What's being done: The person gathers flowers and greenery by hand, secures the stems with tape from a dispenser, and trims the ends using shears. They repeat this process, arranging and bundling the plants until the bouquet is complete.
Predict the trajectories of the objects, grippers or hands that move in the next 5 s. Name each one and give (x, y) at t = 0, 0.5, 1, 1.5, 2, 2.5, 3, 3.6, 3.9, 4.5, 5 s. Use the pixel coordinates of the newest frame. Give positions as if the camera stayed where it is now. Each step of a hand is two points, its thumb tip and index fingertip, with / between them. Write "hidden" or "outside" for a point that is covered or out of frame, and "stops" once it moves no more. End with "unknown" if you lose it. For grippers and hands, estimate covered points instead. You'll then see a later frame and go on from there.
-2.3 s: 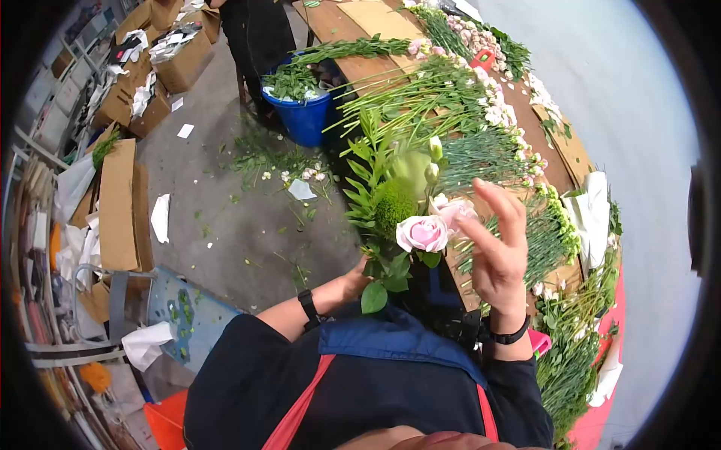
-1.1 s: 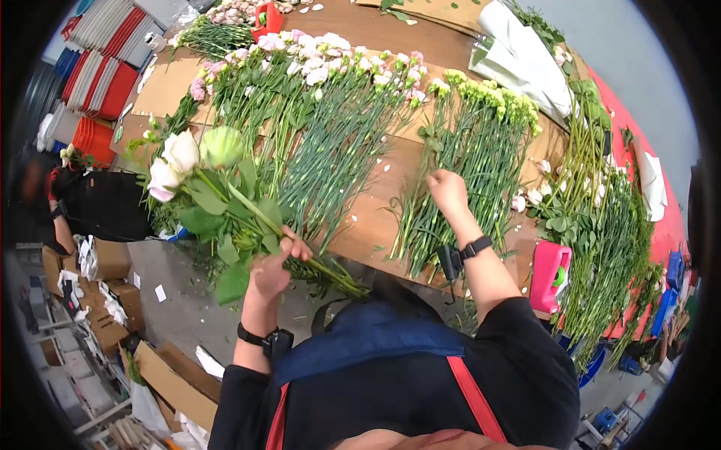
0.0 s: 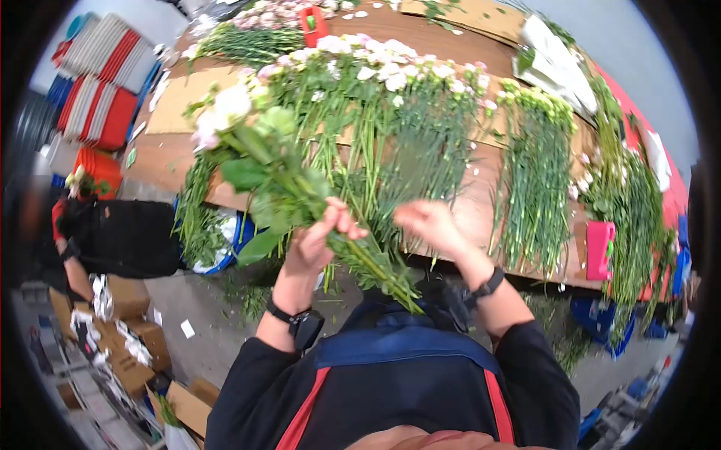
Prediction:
bouquet of pink roses and mixed greenery: (287, 191) (248, 213) (247, 218) (233, 227) (202, 256) (191, 285) (199, 267) (212, 248) (211, 251) (213, 233) (233, 245)
pale pink lisianthus stem: hidden hidden hidden hidden hidden hidden (322, 144) (421, 150) (469, 166) (281, 169) hidden
left hand: (330, 211)/(341, 205) (268, 218)/(277, 215) (277, 223)/(287, 221) (258, 231)/(270, 226) (217, 259)/(231, 252) (209, 278)/(217, 281) (214, 263)/(223, 266) (228, 247)/(239, 252) (228, 246)/(238, 251) (236, 243)/(256, 239) (270, 253)/(275, 254)
right hand: (405, 221)/(405, 216) (462, 182)/(463, 186) (477, 189)/(487, 188) (352, 263)/(357, 265) (283, 295)/(285, 282) (289, 147)/(300, 145) (327, 183)/(334, 182) (442, 210)/(447, 209) (479, 236)/(484, 233) (336, 267)/(338, 262) (326, 302)/(324, 283)

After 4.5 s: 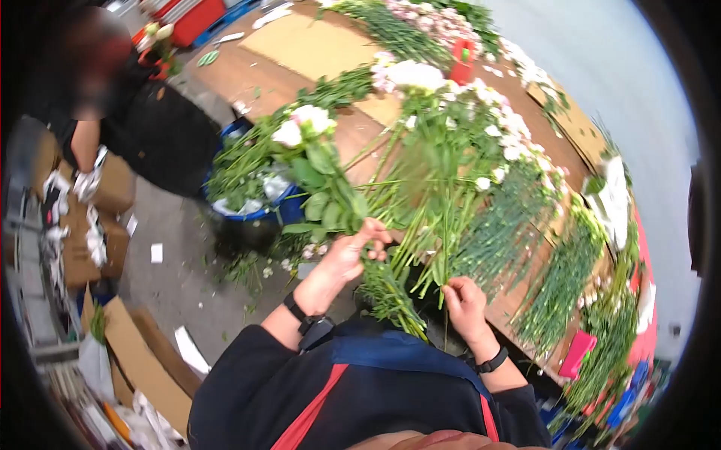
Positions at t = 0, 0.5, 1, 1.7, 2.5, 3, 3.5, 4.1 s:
bouquet of pink roses and mixed greenery: (336, 197) (358, 230) (530, 341) (542, 422) (593, 389) (591, 407) (587, 398) (598, 413)
left hand: (367, 223)/(382, 229) (402, 251)/(403, 255) (531, 368)/(531, 359) (529, 430)/(532, 424) (579, 394)/(578, 388) (579, 409)/(575, 403) (576, 394)/(577, 388) (596, 403)/(585, 409)
right hand: (447, 289)/(450, 285) (423, 317)/(432, 299) (517, 372)/(527, 366) (529, 441)/(542, 430) (578, 399)/(578, 399) (582, 392)/(583, 388) (582, 400)/(577, 403) (585, 410)/(590, 403)

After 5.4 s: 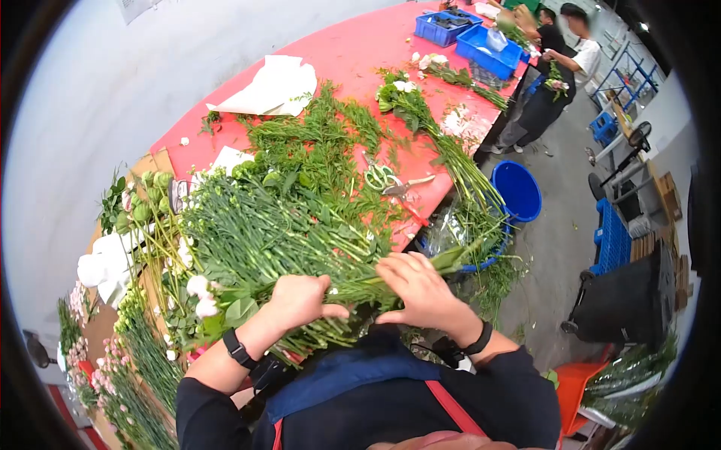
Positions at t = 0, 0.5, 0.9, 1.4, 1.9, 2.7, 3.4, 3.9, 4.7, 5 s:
bouquet of pink roses and mixed greenery: (338, 292) (405, 93) (428, 114) (426, 122) stops
bouquet of white roses and feathery greenery: hidden hidden hidden hidden (349, 143) (310, 232) (317, 234) (328, 235) (323, 237) (324, 242)
left hand: (344, 310)/(319, 291) (365, 228)/(367, 193) (329, 273)/(319, 244) (330, 271)/(319, 246) (319, 259)/(311, 245) (315, 248)/(318, 244) (325, 240)/(326, 239) (327, 245)/(326, 241) (324, 249)/(325, 247) (321, 256)/(321, 251)
right hand: (386, 307)/(381, 273) (456, 152)/(458, 143) (454, 137)/(461, 133) (330, 183)/(336, 182) (353, 151)/(353, 149) (349, 173)/(354, 176) (404, 211)/(403, 204) (388, 242)/(386, 236) (379, 225)/(376, 218) (378, 159)/(381, 152)

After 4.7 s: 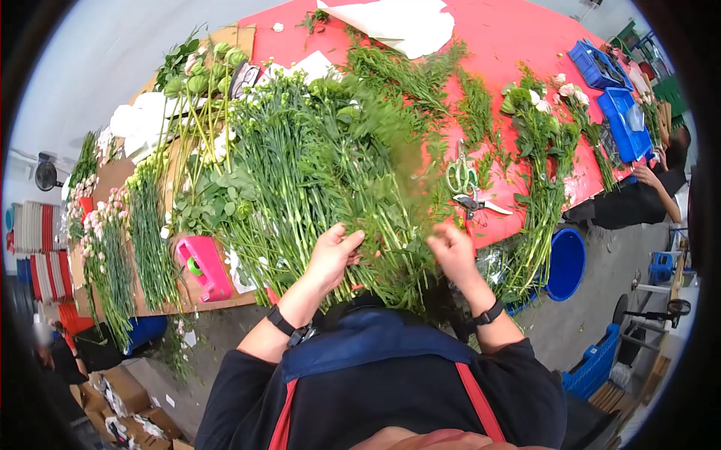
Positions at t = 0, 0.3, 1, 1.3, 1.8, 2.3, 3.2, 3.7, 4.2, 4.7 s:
bouquet of white roses and feathery greenery: (366, 219) (364, 226) (358, 220) (367, 244) (338, 268) (287, 270) (260, 259) (238, 286) (193, 297) (206, 300)
left hand: (360, 234)/(362, 231) (352, 239)/(356, 233) (348, 244)/(350, 226) (351, 255)/(358, 242) (347, 283)/(349, 288) (292, 275)/(310, 269) (279, 259)/(298, 250) (259, 287)/(265, 279) (207, 315)/(217, 309) (212, 323)/(220, 324)
right hand: (431, 240)/(432, 230) (474, 170)/(482, 164) (447, 220)/(445, 210) (416, 316)/(423, 308) (374, 358)/(378, 345) (336, 336)/(337, 331) (404, 242)/(408, 242) (285, 323)/(290, 311) (225, 321)/(222, 314) (253, 337)/(259, 335)

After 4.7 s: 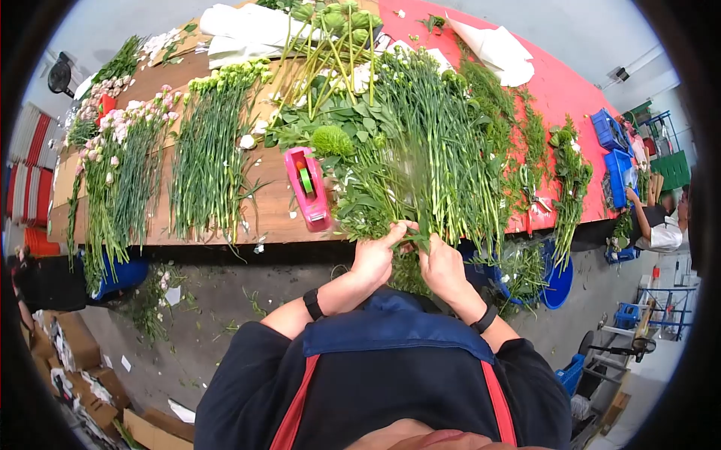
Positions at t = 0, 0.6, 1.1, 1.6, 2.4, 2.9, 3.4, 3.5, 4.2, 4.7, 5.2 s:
bouquet of white roses and feathery greenery: (377, 202) (334, 170) (340, 169) (338, 172) (176, 235) (167, 211) (174, 189) (185, 189) (177, 191) (170, 160) (175, 162)
left hand: (400, 222)/(408, 225) (351, 172)/(358, 171) (357, 174)/(362, 173) (352, 179)/(359, 177) (190, 226)/(204, 231) (171, 202)/(189, 209) (200, 180)/(213, 181) (210, 182)/(223, 183) (190, 186)/(207, 176) (177, 165)/(198, 161) (188, 161)/(199, 170)
right hand: (422, 250)/(431, 248) (420, 150)/(424, 151) (438, 164)/(444, 163) (394, 231)/(397, 224) (237, 283)/(243, 276) (331, 156)/(338, 152) (300, 156)/(302, 153) (269, 164)/(269, 159) (234, 216)/(231, 210) (299, 62)/(304, 63) (339, 57)/(344, 57)

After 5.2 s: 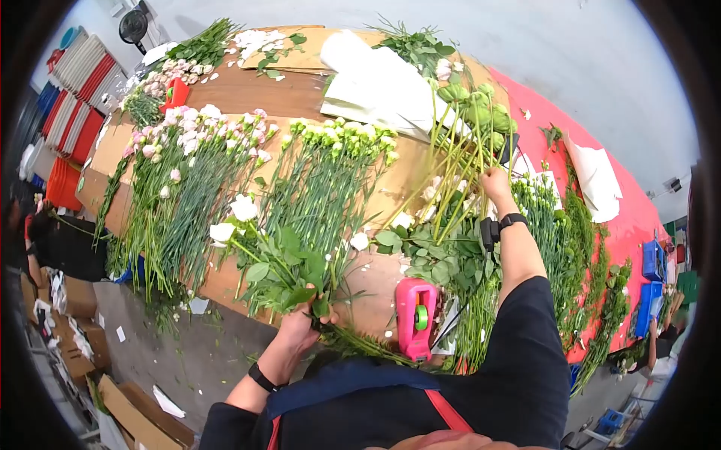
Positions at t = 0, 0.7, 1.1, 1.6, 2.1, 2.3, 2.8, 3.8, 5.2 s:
bouquet of white roses and feathery greenery: (287, 276) (216, 319) (248, 296) (259, 293) (248, 296) (208, 329) (160, 348) (150, 276) (108, 258)
green lotus bud stem: hidden hidden hidden (498, 161) (322, 240) (236, 302) hidden hidden hidden
left hand: (309, 285)/(320, 298) (243, 326)/(252, 333) (273, 306)/(285, 310) (278, 300)/(291, 303) (265, 320)/(280, 312) (224, 338)/(240, 332) (176, 363)/(187, 362) (162, 284)/(174, 292) (112, 262)/(118, 273)
right hand: (482, 175)/(484, 174) (452, 242)/(455, 238) (447, 156)/(450, 156) (492, 166)/(495, 171) (369, 367)/(368, 366) (302, 392)/(300, 388) (213, 363)/(217, 357) (265, 213)/(277, 218) (213, 219)/(223, 220)

